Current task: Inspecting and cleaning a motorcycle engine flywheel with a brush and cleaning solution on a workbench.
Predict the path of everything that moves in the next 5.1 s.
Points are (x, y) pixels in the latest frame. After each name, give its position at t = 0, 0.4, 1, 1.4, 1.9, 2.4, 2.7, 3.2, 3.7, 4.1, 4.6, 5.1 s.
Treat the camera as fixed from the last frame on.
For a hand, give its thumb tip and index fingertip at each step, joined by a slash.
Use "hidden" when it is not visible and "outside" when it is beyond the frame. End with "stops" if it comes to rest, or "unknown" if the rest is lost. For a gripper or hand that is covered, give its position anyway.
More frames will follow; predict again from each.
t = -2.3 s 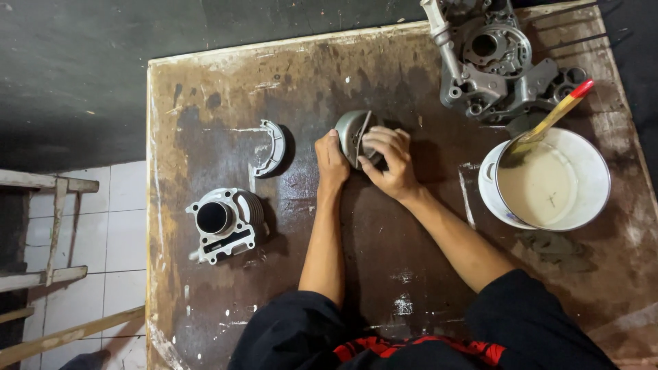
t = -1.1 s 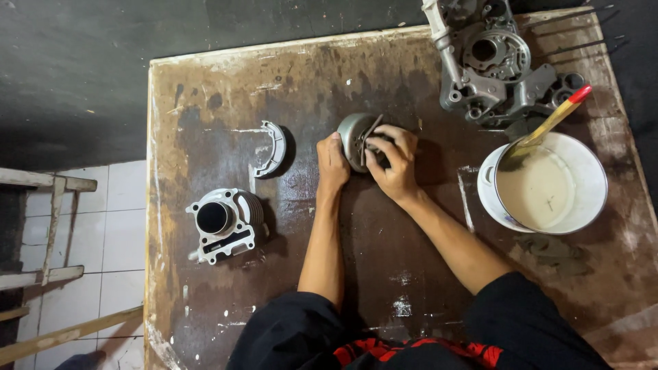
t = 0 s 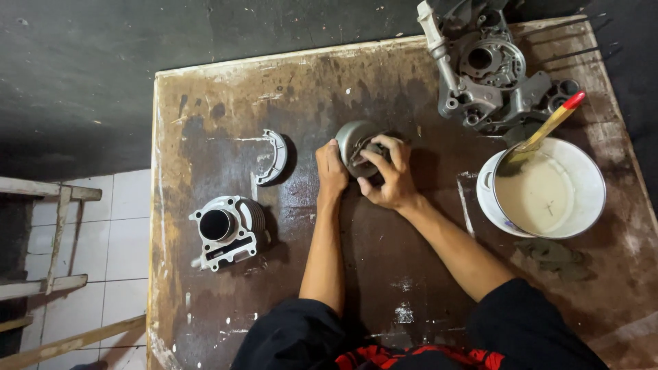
dark folded sandpaper piece: (367, 150) (368, 143) (366, 144) (363, 143) (376, 134) (366, 140) (371, 143) (366, 140) (365, 142) (369, 137) (373, 137) (365, 138)
right hand: (359, 179)/(363, 152) (362, 165)/(375, 134) (362, 166)/(370, 139) (362, 166)/(368, 140) (363, 161)/(376, 131) (362, 169)/(366, 143) (365, 164)/(373, 137) (363, 163)/(372, 132) (363, 169)/(370, 142) (363, 164)/(371, 134) (367, 159)/(376, 137) (360, 167)/(370, 135)

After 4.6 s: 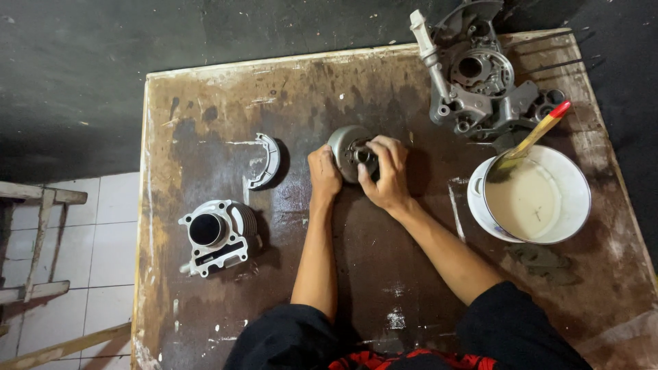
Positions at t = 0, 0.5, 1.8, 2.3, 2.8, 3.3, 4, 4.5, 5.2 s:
dark folded sandpaper piece: (365, 144) (358, 145) (364, 149) (368, 141) (360, 147) (359, 144) (509, 152) (499, 188) (551, 178)
right hand: (359, 165)/(369, 145) (353, 173)/(362, 142) (356, 173)/(364, 148) (359, 163)/(370, 140) (361, 166)/(361, 151) (360, 164)/(360, 145) (498, 157)/(511, 151) (497, 214)/(496, 188) (563, 177)/(567, 168)

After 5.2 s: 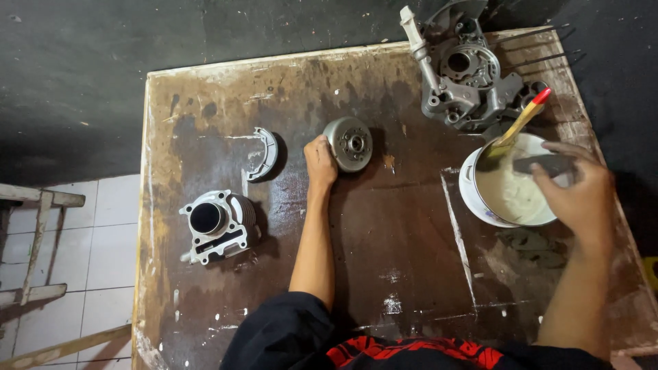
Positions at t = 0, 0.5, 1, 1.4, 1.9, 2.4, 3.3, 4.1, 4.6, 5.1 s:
round metal flywheel: (347, 144) (351, 148) (348, 155) (347, 156) (352, 161) (348, 157) (348, 156) (344, 154) stops
dark folded sandpaper piece: (541, 164) (505, 150) (362, 149) (352, 156) (352, 142) (351, 147) (361, 138) (355, 135) (359, 132) (350, 142)
left hand: (321, 138)/(328, 150) (324, 140)/(331, 153) (322, 149)/(330, 161) (323, 150)/(330, 162) (326, 153)/(335, 167) (325, 151)/(334, 162) (323, 149)/(330, 162) stops
right hand: (552, 163)/(556, 154) (501, 163)/(503, 152) (360, 154)/(365, 141) (351, 162)/(355, 153) (358, 147)/(362, 139) (348, 168)/(352, 159) (351, 159)/(360, 139) (344, 163)/(349, 142) (347, 158)/(355, 138) (345, 164)/(350, 150)

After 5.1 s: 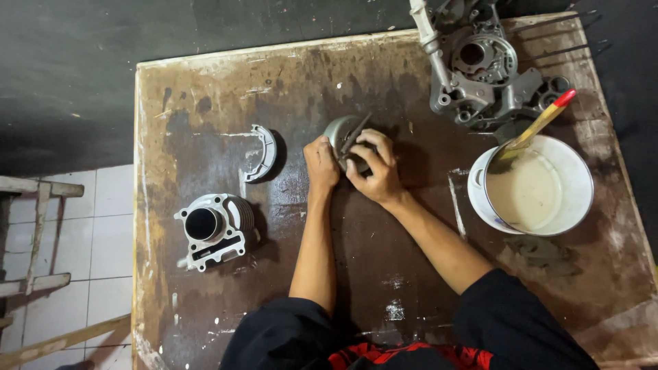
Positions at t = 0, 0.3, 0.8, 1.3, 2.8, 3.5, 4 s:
dark folded sandpaper piece: (355, 135) (351, 138) (363, 126) stops
right hand: (350, 158)/(355, 144) (348, 160)/(355, 134) (347, 157)/(365, 127) (347, 157)/(360, 130) (347, 160)/(366, 131) (351, 156)/(367, 133) (350, 154)/(362, 127)

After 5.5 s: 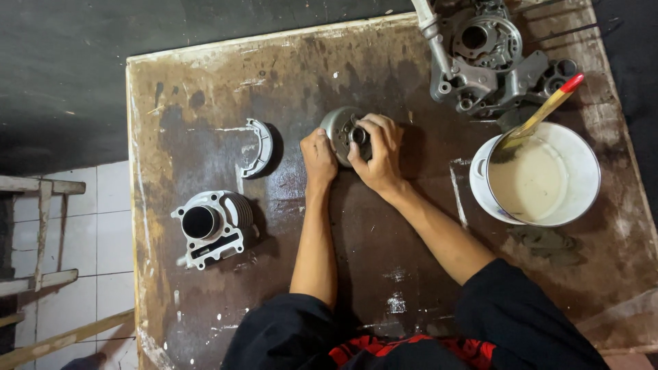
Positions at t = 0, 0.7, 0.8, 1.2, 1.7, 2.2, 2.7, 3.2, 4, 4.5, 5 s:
right hand: (352, 143)/(360, 121) (351, 145)/(360, 126) (352, 145)/(360, 125) (352, 143)/(360, 127) (353, 144)/(355, 133) (353, 146)/(354, 138) (354, 146)/(359, 127) (354, 144)/(359, 139) (351, 147)/(355, 127) (350, 147)/(352, 128) (349, 148)/(350, 124)

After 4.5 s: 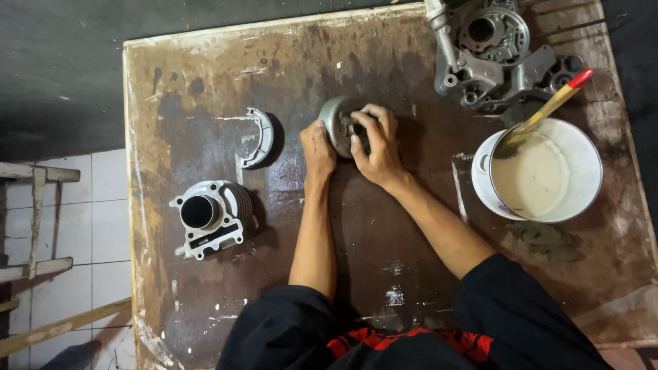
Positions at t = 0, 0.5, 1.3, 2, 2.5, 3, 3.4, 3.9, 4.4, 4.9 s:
dark folded sandpaper piece: (356, 113) (353, 113) (346, 116) (347, 125) (349, 125) (346, 124) (345, 127) (347, 107) (347, 115) (349, 114)
left hand: (319, 122)/(334, 131) (318, 119)/(338, 130) (318, 118)/(328, 137) (318, 119)/(336, 133) (333, 118)/(335, 115) (326, 117)/(330, 112) (334, 120)/(335, 110) (332, 121)/(332, 109) (342, 136)/(333, 107) (341, 135)/(336, 109)

